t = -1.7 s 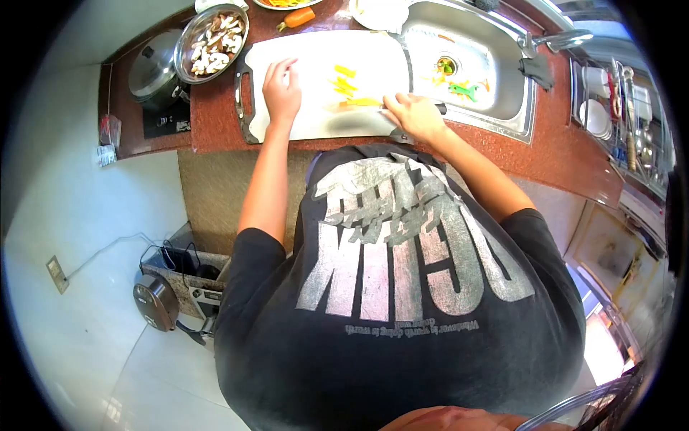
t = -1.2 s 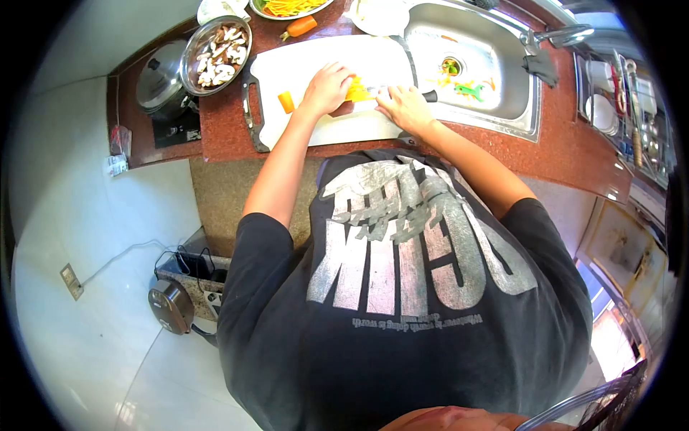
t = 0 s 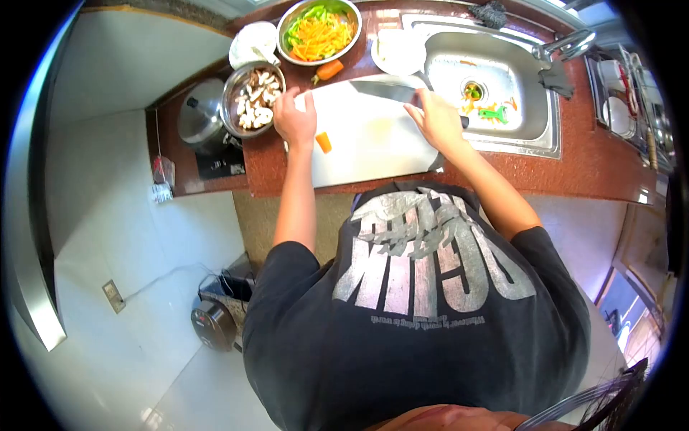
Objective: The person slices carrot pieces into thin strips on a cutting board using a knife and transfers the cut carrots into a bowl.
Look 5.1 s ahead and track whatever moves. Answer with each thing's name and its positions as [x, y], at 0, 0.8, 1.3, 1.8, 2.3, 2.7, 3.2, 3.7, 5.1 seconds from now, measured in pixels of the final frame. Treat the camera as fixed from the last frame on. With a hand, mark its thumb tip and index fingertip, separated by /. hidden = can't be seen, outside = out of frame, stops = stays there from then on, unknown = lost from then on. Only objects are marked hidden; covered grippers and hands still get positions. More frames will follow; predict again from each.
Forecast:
kitchen knife with black handle: [401, 94] [397, 136] [393, 140] [387, 135] [382, 134] [389, 140] [395, 141] [397, 141] [381, 137]
flat orange carrot piece: [323, 142] [379, 135] stops
left hand: [308, 93]/[297, 92] [377, 141]/[377, 135] [381, 144]/[380, 139] stops
right hand: [406, 109]/[417, 96] [416, 146]/[409, 135] [414, 150]/[413, 147] [409, 145]/[408, 142] [403, 144]/[400, 139] [410, 150]/[406, 145] [415, 153]/[409, 146] [417, 154]/[413, 148] [403, 148]/[399, 140]

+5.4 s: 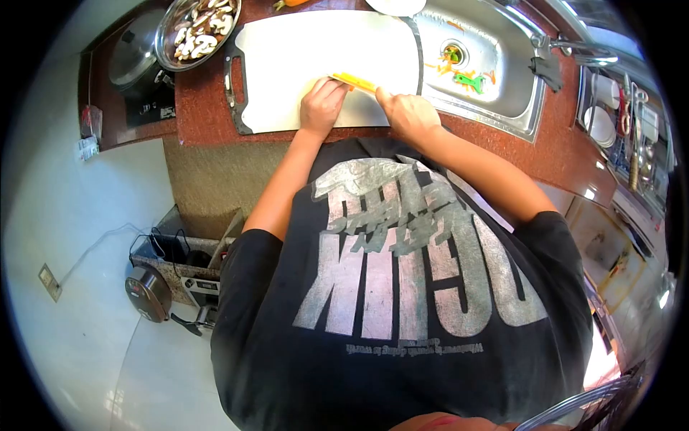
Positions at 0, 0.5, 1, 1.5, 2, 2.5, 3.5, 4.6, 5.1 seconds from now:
kitchen knife with black handle: [366, 89] [356, 86] [344, 81] [341, 81] stops
right hand: [391, 109]/[388, 97] [381, 101]/[378, 91] [372, 94]/[369, 86] [369, 94]/[366, 85] [371, 92]/[366, 83] [368, 95]/[362, 83] [366, 87]/[364, 84] [365, 89]/[364, 86] [367, 93]/[366, 88]

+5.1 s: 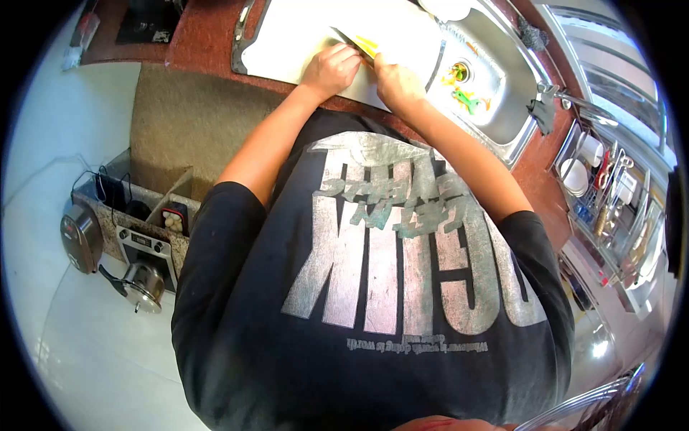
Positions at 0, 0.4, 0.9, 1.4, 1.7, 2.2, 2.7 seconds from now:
kitchen knife with black handle: [360, 50] [376, 52] [394, 95] [406, 114] [405, 110] [413, 83] outside
flat orange carrot piece: [365, 46] [361, 50] [361, 50] [375, 52] [393, 76] [402, 71] outside
left hand: [357, 61]/[358, 60] [330, 50]/[330, 52] [341, 37]/[341, 15] [375, 54]/[376, 47] [399, 72]/[399, 68] [410, 83]/[403, 64] outside
right hand: [382, 73]/[382, 68] [391, 70]/[395, 68] [408, 111]/[412, 95] [415, 127]/[428, 120] [413, 124]/[423, 116] [409, 95]/[418, 78] outside

